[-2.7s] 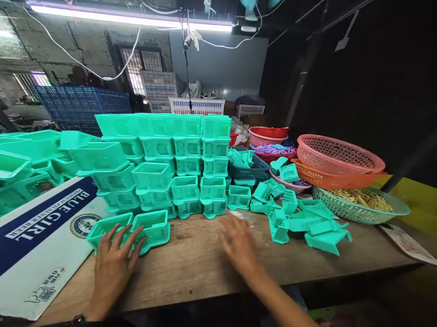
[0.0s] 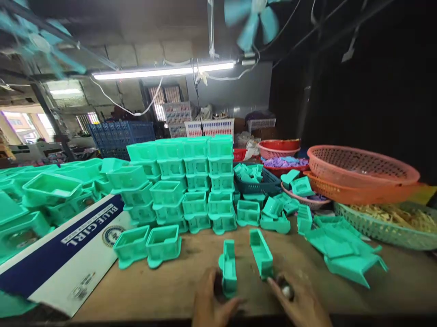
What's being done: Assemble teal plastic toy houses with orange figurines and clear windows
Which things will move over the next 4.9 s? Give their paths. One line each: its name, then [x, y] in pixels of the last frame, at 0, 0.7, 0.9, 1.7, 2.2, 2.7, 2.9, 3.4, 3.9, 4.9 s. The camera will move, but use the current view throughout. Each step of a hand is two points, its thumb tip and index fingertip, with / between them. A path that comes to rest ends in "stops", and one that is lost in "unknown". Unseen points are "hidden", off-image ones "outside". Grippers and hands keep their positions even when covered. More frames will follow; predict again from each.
teal toy house half with round base tab: [229, 266] [226, 269] [227, 276] [228, 275] [229, 273] [230, 272] [230, 273] [229, 273] [228, 275] [225, 281]
teal toy house half with slatted wall: [261, 253] [249, 264] [241, 274] [241, 280] [239, 282] [240, 279] [240, 280] [240, 282] [240, 283] [240, 278]
small white tool wrapped in clear plastic: [287, 291] hidden hidden [249, 277] [250, 283] [249, 280] [249, 279] [249, 281] [249, 283] hidden
left hand: [235, 302]/[222, 280] [237, 301]/[221, 245] [241, 313]/[219, 253] [240, 314]/[221, 255] [239, 314]/[220, 255] [244, 314]/[218, 256] [243, 317]/[218, 255] [248, 318]/[218, 256] [249, 326]/[219, 254] [251, 320]/[221, 255]
right hand: [273, 282]/[278, 294] [246, 294]/[242, 237] [239, 317]/[236, 248] [247, 324]/[235, 248] [244, 323]/[232, 248] [241, 319]/[228, 251] [241, 321]/[227, 250] [243, 321]/[227, 253] outside/[234, 248] [243, 315]/[235, 253]

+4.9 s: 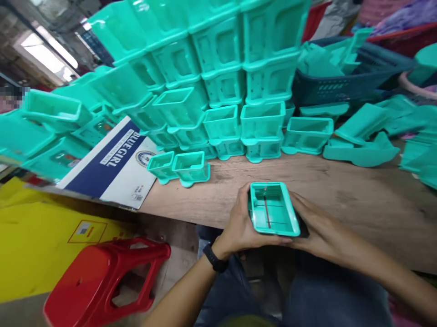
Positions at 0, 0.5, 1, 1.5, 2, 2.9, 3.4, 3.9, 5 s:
teal toy house half with round base tab: [261, 209] [277, 207] [272, 207] [270, 207] [265, 205] [264, 206] [264, 209] [264, 210] [249, 201]
teal toy house half with slatted wall: [283, 210] [289, 203] [283, 203] [279, 202] [282, 200] [285, 204] [285, 208] [285, 208] [264, 206]
small white tool wrapped in clear plastic: hidden hidden [244, 253] [242, 250] [343, 194] [293, 191] [292, 197] [292, 196] [278, 209]
left hand: [291, 247]/[257, 183] [281, 218]/[256, 179] [261, 203]/[257, 183] [261, 204]/[253, 179] [291, 246]/[248, 176] [284, 233]/[254, 180] [282, 231]/[254, 180] [281, 234]/[254, 181] [272, 221]/[245, 193]

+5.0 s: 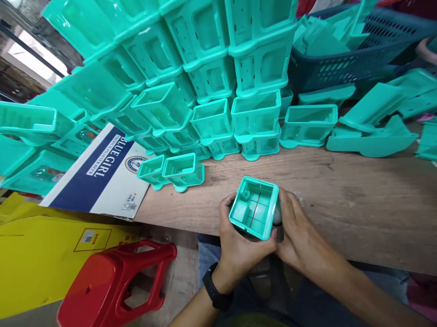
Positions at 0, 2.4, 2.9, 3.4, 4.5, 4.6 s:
teal toy house half with round base tab: [247, 205] [260, 206] [264, 205] [262, 209] [262, 208] [261, 205]
teal toy house half with slatted wall: [263, 211] [271, 225] [271, 225] [272, 227] [272, 225] [271, 221]
small white tool wrapped in clear plastic: [278, 213] hidden [354, 281] [258, 186] [256, 188] [287, 181]
left hand: [272, 228]/[240, 197] [274, 242]/[249, 199] [269, 235]/[249, 200] [267, 243]/[249, 203] [267, 244]/[239, 197] [261, 241]/[242, 201]

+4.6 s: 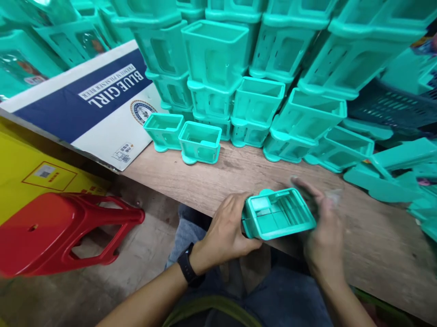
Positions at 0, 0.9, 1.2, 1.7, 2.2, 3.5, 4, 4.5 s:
teal toy house half with round base tab: [277, 206] [284, 211] [290, 210] [289, 215] [280, 233] [272, 171] [277, 45] [277, 36]
teal toy house half with slatted wall: [283, 224] [288, 230] [296, 231] [289, 233] [285, 255] [262, 188] [263, 76] [262, 73]
small white tool wrapped in clear plastic: [321, 193] [301, 186] [330, 188] [322, 191] [269, 202] [376, 186] [339, 40] [347, 38]
left hand: [260, 238]/[259, 196] [291, 244]/[283, 197] [297, 244]/[285, 195] [297, 238]/[291, 197] [286, 279]/[250, 214] [249, 208]/[227, 158] [237, 197]/[235, 169] [246, 200]/[239, 174]
right hand: [325, 200]/[293, 183] [329, 193]/[283, 195] [324, 201]/[287, 186] [318, 202]/[281, 189] [372, 229]/[298, 210] [298, 203]/[292, 186] [277, 62]/[274, 62] [288, 73]/[273, 64]

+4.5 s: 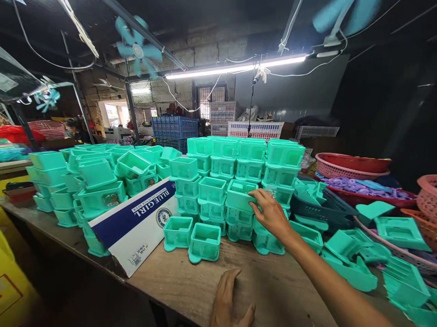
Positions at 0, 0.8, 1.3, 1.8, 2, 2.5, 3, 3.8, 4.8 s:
teal toy house half with round base tab: [242, 192] [234, 243] [247, 200] [241, 190] [239, 190] [236, 209] [245, 189] [241, 187] [241, 187]
teal toy house half with slatted wall: [240, 202] [246, 234] [244, 212] [239, 199] [238, 199] [239, 221] [243, 200] [240, 197] [240, 197]
teal toy house half with round base tab: [352, 273] [352, 273] [352, 273] [352, 273] [352, 273] [352, 273] [352, 273] [352, 273] [323, 325]
small white tool wrapped in clear plastic: [268, 193] [271, 226] [275, 187] [261, 183] [266, 186] [268, 210] [270, 184] [287, 225] outside
left hand: [251, 306]/[239, 271] [235, 251]/[234, 241] [251, 253]/[237, 234] [256, 296]/[249, 267] [254, 292]/[247, 266] [253, 285]/[247, 267] [252, 287]/[248, 268] [252, 283]/[250, 268] [301, 322]/[293, 298]
right hand: [251, 203]/[244, 198] [247, 255]/[250, 252] [258, 203]/[255, 204] [250, 194]/[244, 192] [249, 196]/[245, 186] [255, 223]/[244, 211] [254, 196]/[249, 193] [267, 235]/[260, 225] outside

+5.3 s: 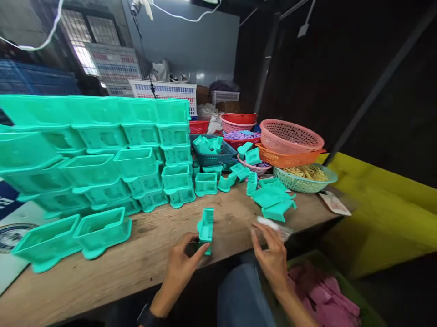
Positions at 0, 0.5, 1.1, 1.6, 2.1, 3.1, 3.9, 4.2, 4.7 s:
teal toy house half with round base tab: [206, 227] [194, 230] [184, 236] [186, 236] [182, 239] [187, 232] stops
teal toy house half with slatted wall: [268, 197] [264, 200] [225, 235] [217, 239] [205, 240] stops
small white tool wrapped in clear plastic: [273, 225] [284, 192] [230, 211] [238, 225] [223, 225] [217, 222] stops
left hand: [208, 242]/[204, 242] [204, 242]/[185, 209] [203, 253]/[185, 211] [207, 257]/[187, 215] [201, 271]/[183, 221] [201, 270]/[182, 224] stops
right hand: [255, 232]/[250, 225] [267, 205]/[262, 204] [229, 211]/[228, 215] [218, 230]/[221, 217] [203, 272]/[209, 216] [202, 273]/[203, 213] [203, 270]/[199, 214] [202, 270]/[198, 214] [201, 275]/[199, 213]

